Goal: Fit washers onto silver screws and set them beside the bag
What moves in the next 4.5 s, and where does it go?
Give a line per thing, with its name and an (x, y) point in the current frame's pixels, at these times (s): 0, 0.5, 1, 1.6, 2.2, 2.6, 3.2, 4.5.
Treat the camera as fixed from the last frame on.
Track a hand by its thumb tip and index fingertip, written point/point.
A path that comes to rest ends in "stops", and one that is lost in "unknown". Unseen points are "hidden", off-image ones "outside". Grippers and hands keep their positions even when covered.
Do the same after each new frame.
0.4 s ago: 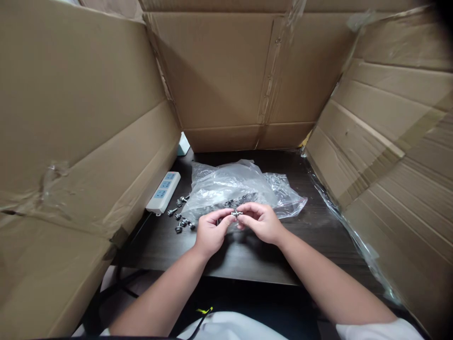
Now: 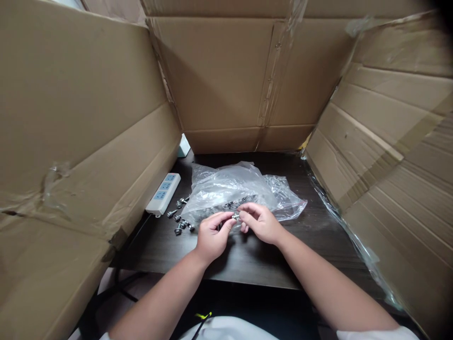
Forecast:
right hand: (239, 214)/(236, 214) (237, 220)/(235, 220) (240, 223)/(238, 210) (239, 214)/(236, 214) (241, 209)/(240, 213) (236, 219)/(238, 220) stops

